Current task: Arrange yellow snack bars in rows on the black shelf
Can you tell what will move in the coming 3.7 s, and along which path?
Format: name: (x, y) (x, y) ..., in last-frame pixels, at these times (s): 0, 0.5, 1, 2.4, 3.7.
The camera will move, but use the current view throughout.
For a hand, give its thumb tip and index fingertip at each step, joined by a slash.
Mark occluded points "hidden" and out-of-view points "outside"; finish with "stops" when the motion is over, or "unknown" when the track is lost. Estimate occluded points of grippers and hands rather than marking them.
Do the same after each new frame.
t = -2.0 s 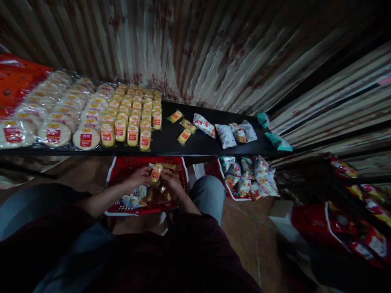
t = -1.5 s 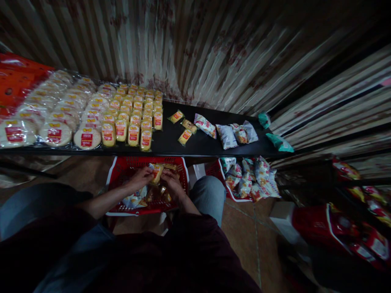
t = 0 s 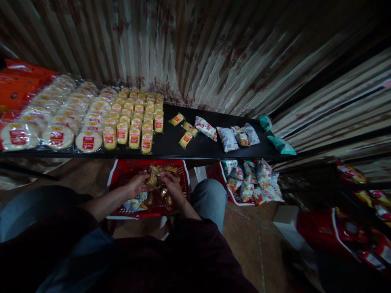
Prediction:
yellow snack bar with red label: (153, 177) (159, 175) (168, 172) (162, 128) (159, 130)
left hand: (153, 177)/(154, 176) (158, 182)/(155, 178) (162, 180)/(167, 173) (167, 146)/(167, 134) (169, 151)/(170, 140)
right hand: (161, 176)/(160, 175) (159, 179)/(158, 176) (171, 175)/(170, 170) (165, 132)/(165, 126) (168, 141)/(168, 133)

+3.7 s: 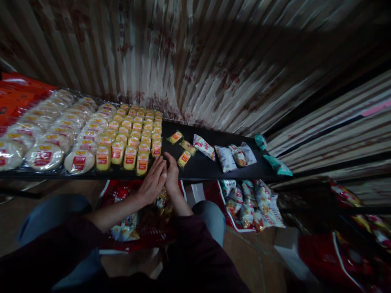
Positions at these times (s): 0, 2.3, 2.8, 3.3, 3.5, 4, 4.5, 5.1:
yellow snack bar with red label: hidden hidden hidden (150, 202) (154, 201) (158, 194) (161, 196) (153, 199)
left hand: (165, 175)/(167, 161) (138, 218)/(140, 217) (141, 216)/(143, 215) (148, 207)/(148, 202) (151, 210)/(152, 202) (154, 203)/(155, 193) (155, 203)/(157, 196) (149, 195)/(148, 189)
right hand: (165, 162)/(165, 153) (149, 218)/(146, 215) (151, 208)/(146, 206) unknown

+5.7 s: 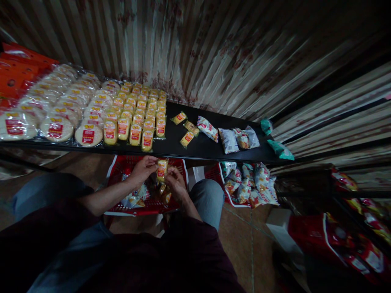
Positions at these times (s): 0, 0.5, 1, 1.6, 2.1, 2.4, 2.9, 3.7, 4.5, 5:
yellow snack bar with red label: (162, 170) (163, 166) (156, 172) (158, 171) (167, 164) (170, 157) (170, 136) (163, 129) (162, 124) (159, 130)
left hand: (159, 167)/(157, 161) (164, 170)/(163, 163) (159, 169)/(161, 168) (161, 168)/(163, 167) (164, 169)/(166, 160) (166, 164)/(168, 152) (163, 155)/(169, 140) (160, 153)/(164, 137) (162, 151)/(163, 134) (159, 150)/(162, 137)
right hand: (165, 175)/(169, 171) (164, 174)/(166, 173) (167, 172)/(166, 168) (166, 171)/(164, 169) (165, 171)/(165, 166) (170, 164)/(171, 155) (170, 143)/(169, 136) (166, 136)/(166, 125) (170, 125)/(168, 121) (165, 124)/(166, 122)

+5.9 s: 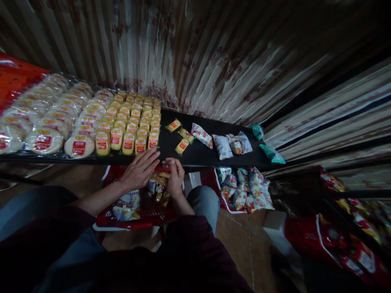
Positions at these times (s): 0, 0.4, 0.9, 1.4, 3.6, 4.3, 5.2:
yellow snack bar with red label: hidden hidden hidden (150, 178) (145, 183) stops
left hand: (152, 171)/(161, 162) (148, 186)/(155, 179) (155, 179)/(156, 174) (149, 172)/(147, 172) (145, 179)/(142, 176) (147, 178)/(142, 178) (145, 181)/(144, 180)
right hand: (172, 161)/(165, 160) (160, 183)/(160, 179) unknown

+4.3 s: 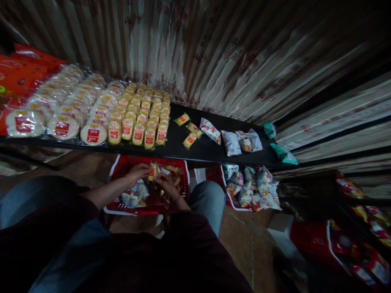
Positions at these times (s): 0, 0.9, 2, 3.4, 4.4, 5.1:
yellow snack bar with red label: (153, 172) (151, 173) (145, 149) (126, 135) stops
left hand: (155, 169)/(150, 168) (153, 172)/(152, 171) (141, 148)/(139, 144) (127, 136)/(127, 132) (132, 140)/(129, 125) (138, 151)/(138, 137)
right hand: (154, 178)/(157, 179) (156, 174)/(154, 174) (143, 157)/(150, 150) (131, 143)/(131, 141) (143, 140)/(149, 126) (159, 160)/(161, 148)

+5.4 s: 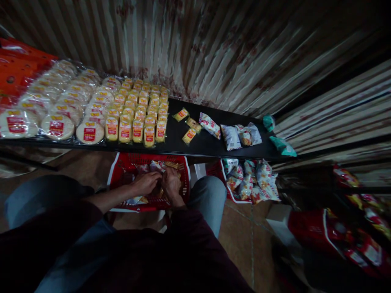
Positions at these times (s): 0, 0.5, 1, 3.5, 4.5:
left hand: (156, 182)/(164, 181) (159, 186)/(159, 185) (154, 187)/(156, 182) (152, 170)/(152, 167) (153, 170)/(152, 170)
right hand: (167, 174)/(164, 168) (161, 183)/(161, 182) (159, 183)/(157, 182) (156, 175)/(156, 173) (155, 174)/(154, 172)

